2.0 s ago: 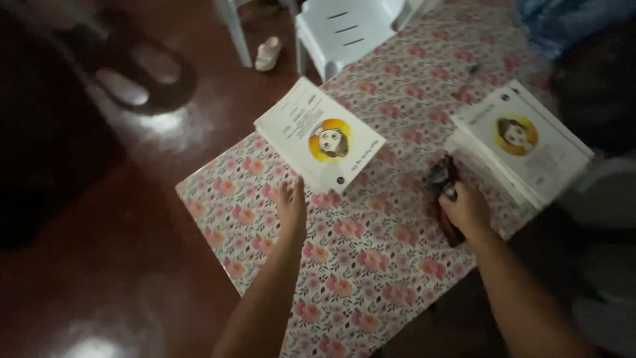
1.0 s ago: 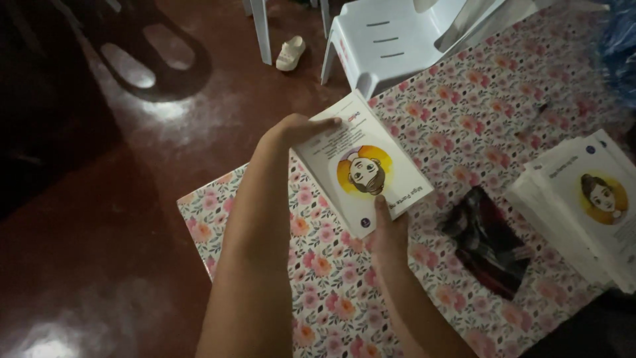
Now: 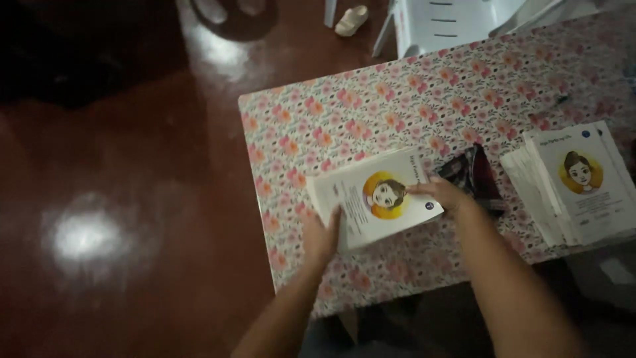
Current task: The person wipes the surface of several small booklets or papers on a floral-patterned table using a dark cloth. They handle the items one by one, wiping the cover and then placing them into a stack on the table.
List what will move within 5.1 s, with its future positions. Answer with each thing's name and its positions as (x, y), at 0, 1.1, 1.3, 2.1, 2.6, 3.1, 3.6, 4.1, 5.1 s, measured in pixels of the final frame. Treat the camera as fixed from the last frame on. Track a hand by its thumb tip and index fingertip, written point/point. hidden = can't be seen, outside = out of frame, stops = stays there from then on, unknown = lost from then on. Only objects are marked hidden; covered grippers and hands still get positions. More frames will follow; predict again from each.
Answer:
dark plaid cloth: (473, 179) (473, 179) (473, 179) (473, 179) (473, 179) (465, 222) (351, 271) (342, 236) (380, 232)
stack of white booklets: (376, 199) (377, 250) (379, 260) (378, 259) (365, 269) (396, 269) stops
booklet with girl's face cover: (378, 197) (375, 250) (375, 258) (379, 258) (366, 268) stops
left hand: (341, 206)/(314, 212) (367, 256)/(338, 242) (378, 289)/(348, 280) (361, 258)/(333, 264) (349, 263)/(323, 261) (363, 276)/(323, 252) (341, 291)/(314, 258) (344, 270)/(314, 263) (406, 347)/(401, 320)
right hand: (397, 188)/(418, 182) (388, 249)/(408, 253) (379, 251)/(392, 229) (372, 233)/(390, 232) (421, 204)/(435, 189) (456, 223)/(466, 217) (358, 276)/(350, 245) (368, 233)/(370, 208) (361, 239)/(384, 186)

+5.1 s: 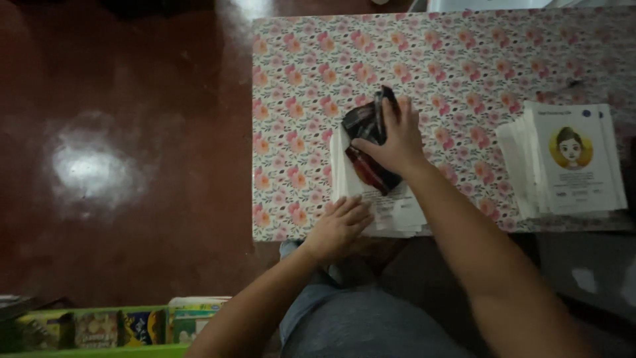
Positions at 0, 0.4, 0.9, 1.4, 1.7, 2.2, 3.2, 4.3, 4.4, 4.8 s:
dark plaid cloth: (372, 141) (345, 176) (363, 169) (417, 134) (437, 139) (348, 152) (452, 148) (403, 155) (411, 156) (411, 156)
booklet with girl's face cover: (382, 182) (382, 182) (382, 182) (382, 177) (369, 153) (378, 172) (372, 186) (315, 180) (303, 168) (308, 92)
left hand: (373, 240)/(374, 217) (369, 238)/(373, 225) (370, 241)/(372, 226) (353, 142)/(332, 133) (321, 154)/(299, 144) (332, 196)/(317, 182) (313, 166)/(307, 142) (265, 179)/(267, 171) (256, 173)/(260, 163) (273, 138)/(266, 119)
right hand: (352, 142)/(385, 98) (358, 191)/(338, 167) (368, 177)/(362, 156) (417, 124)/(432, 96) (436, 135)/(454, 112) (351, 159)/(340, 138) (451, 141)/(468, 121) (370, 174)/(382, 141) (330, 222)/(342, 164) (337, 112)/(341, 101)

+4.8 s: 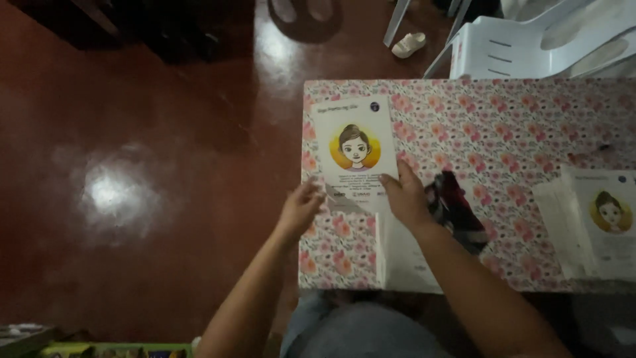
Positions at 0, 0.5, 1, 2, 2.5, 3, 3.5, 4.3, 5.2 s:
dark plaid cloth: (457, 212) (457, 212) (457, 212) (412, 206) (430, 186) (419, 241) (458, 232) (472, 223) (407, 232)
booklet with girl's face cover: (356, 155) (345, 134) (333, 113) stops
booklet with classroom cover: (423, 242) (423, 242) (423, 242) (423, 242) (423, 242) (419, 257) (410, 253) (412, 230) (418, 227)
left hand: (321, 198)/(314, 178) (318, 159)/(316, 149) (338, 191)/(336, 184) (412, 273)/(399, 237) (413, 276)/(399, 240) (403, 196)/(390, 180) (385, 216)/(373, 224) (370, 232)/(368, 231) (371, 241)/(368, 234)
right hand: (384, 176)/(388, 165) (368, 143)/(372, 130) (426, 176)/(446, 149) (419, 214)/(413, 189) (430, 192)/(431, 171) (407, 251)/(408, 229) (455, 236)/(464, 216) (474, 218)/(480, 199) (392, 225)/(402, 227)

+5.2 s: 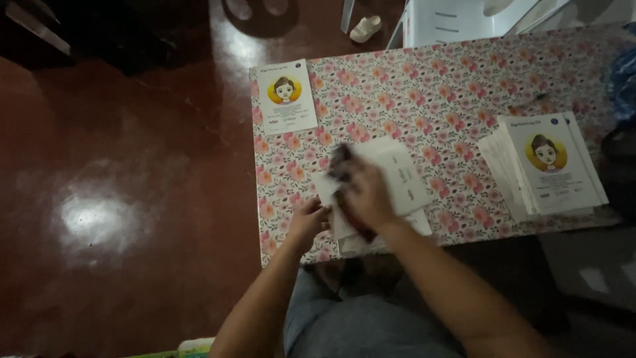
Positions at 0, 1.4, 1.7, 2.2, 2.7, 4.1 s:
dark plaid cloth: (348, 187) (391, 171) (391, 171) (391, 171) (391, 171) (394, 160)
booklet with classroom cover: (374, 189) (259, 164) (270, 114) (284, 94) (279, 95) (279, 82)
left hand: (328, 207)/(326, 202) (231, 134)/(224, 139) (222, 99)/(231, 113) (269, 119)/(266, 115) (264, 120)/(260, 110) (359, 199)/(339, 156)
right hand: (332, 181)/(341, 182) (323, 152)/(313, 125) (314, 121)/(317, 106) (316, 104)/(320, 97) (309, 105)/(314, 99) (396, 156)/(402, 131)

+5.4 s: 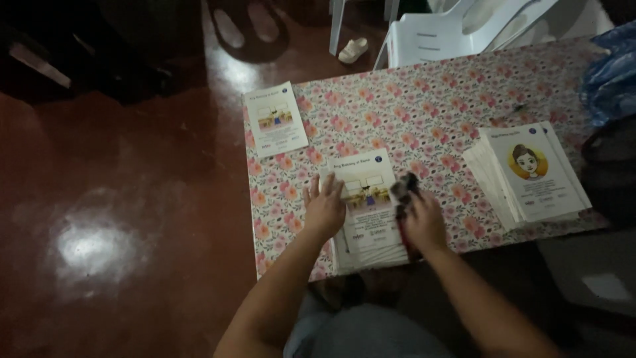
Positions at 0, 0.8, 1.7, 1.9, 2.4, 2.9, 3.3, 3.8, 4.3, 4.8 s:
dark plaid cloth: (406, 209) (469, 183) (368, 186) (391, 173) (378, 197) (371, 175) stops
booklet with classroom cover: (367, 201) (402, 147) (362, 203) (361, 200) (303, 205) (291, 191) (289, 133) (287, 130) (288, 127) (274, 115)
left hand: (343, 204)/(341, 183) (362, 142)/(363, 140) (326, 211)/(323, 207) (328, 210)/(325, 203) (256, 184)/(259, 189) (247, 163)/(265, 161) (271, 153)/(265, 145) (267, 146)/(259, 137) (267, 141)/(261, 137) (317, 183)/(303, 159)
right hand: (408, 211)/(409, 193) (471, 174)/(471, 171) (371, 184)/(368, 167) (391, 174)/(393, 155) (370, 176)/(380, 163) (321, 190)/(324, 171) (309, 134)/(318, 120) (305, 131)/(315, 119) (301, 128)/(312, 119) (355, 155)/(378, 125)

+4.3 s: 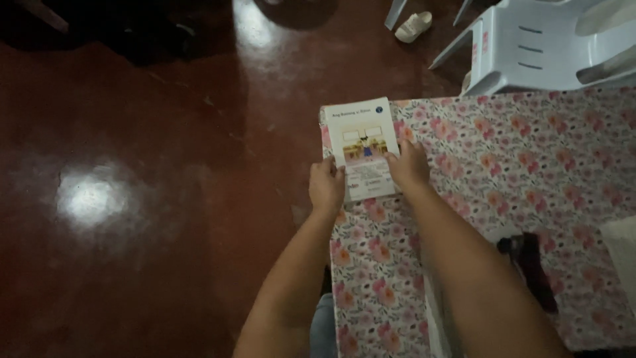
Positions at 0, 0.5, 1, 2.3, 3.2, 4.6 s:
dark plaid cloth: (529, 266) (529, 266) (555, 283) (556, 308) (609, 280) (570, 288)
booklet with classroom cover: (365, 149) (348, 130) stops
booklet with classroom cover: (478, 285) (478, 285) (478, 285) (485, 288) (486, 248) (479, 284)
left hand: (344, 170)/(334, 161) (425, 254)/(411, 220) (480, 331)/(449, 264) (463, 319)/(438, 282) (467, 295)/(442, 268) (448, 263)/(430, 248)
right hand: (385, 155)/(398, 144) (489, 230)/(529, 194) (541, 276)/(552, 253) (540, 299)/(543, 295) (602, 259)/(602, 264) (550, 283)/(568, 270)

